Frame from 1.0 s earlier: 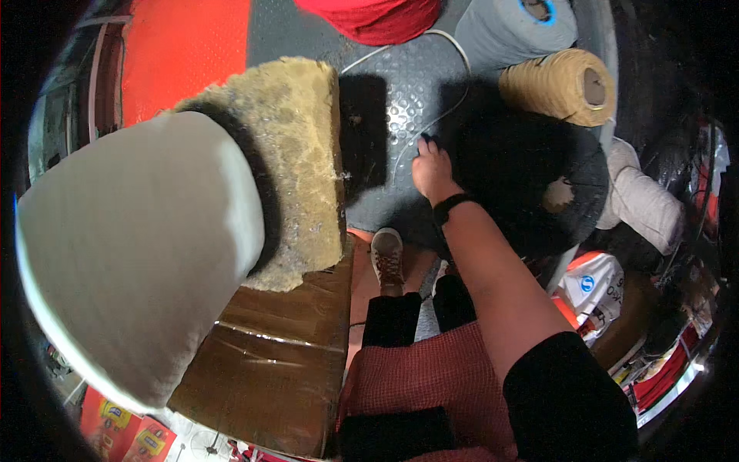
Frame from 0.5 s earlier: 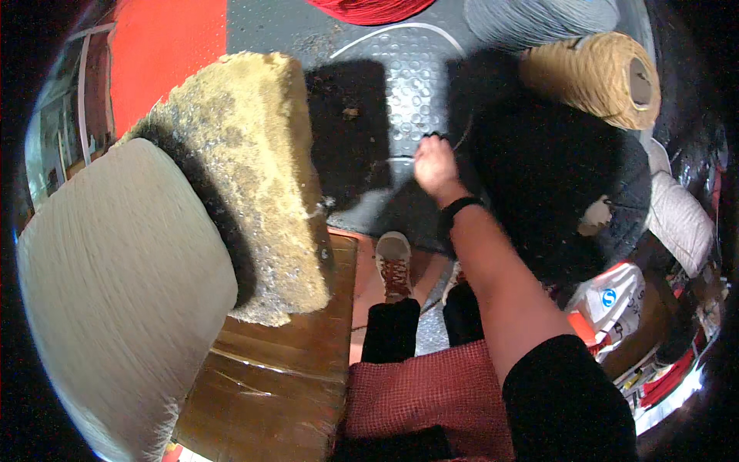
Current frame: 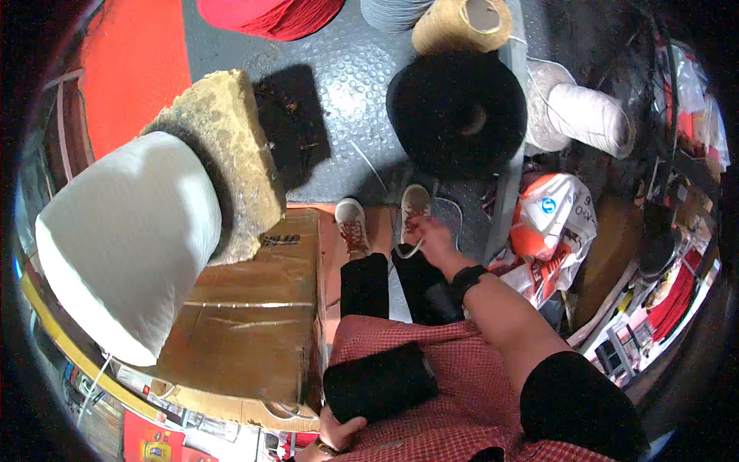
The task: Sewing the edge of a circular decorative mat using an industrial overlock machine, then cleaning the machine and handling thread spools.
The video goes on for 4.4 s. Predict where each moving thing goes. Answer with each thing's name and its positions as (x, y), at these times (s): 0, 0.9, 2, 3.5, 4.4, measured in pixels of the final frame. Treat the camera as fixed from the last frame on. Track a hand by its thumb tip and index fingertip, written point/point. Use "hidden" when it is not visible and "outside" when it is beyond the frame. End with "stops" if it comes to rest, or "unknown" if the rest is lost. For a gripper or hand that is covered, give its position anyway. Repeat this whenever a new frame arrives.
black thread cone: (379, 382) (358, 405) (380, 427) (351, 406) (336, 424)
grey-white edge trimming scraps: (413, 249) (433, 241) (412, 326) (366, 308) outside
left hand: (365, 423)/(350, 394) (348, 411)/(334, 386) (376, 443)/(368, 430) (347, 411)/(335, 400) (345, 432)/(330, 424)
right hand: (417, 220)/(414, 220) (449, 220)/(455, 218) (417, 329)/(415, 327) (328, 312)/(326, 307) outside

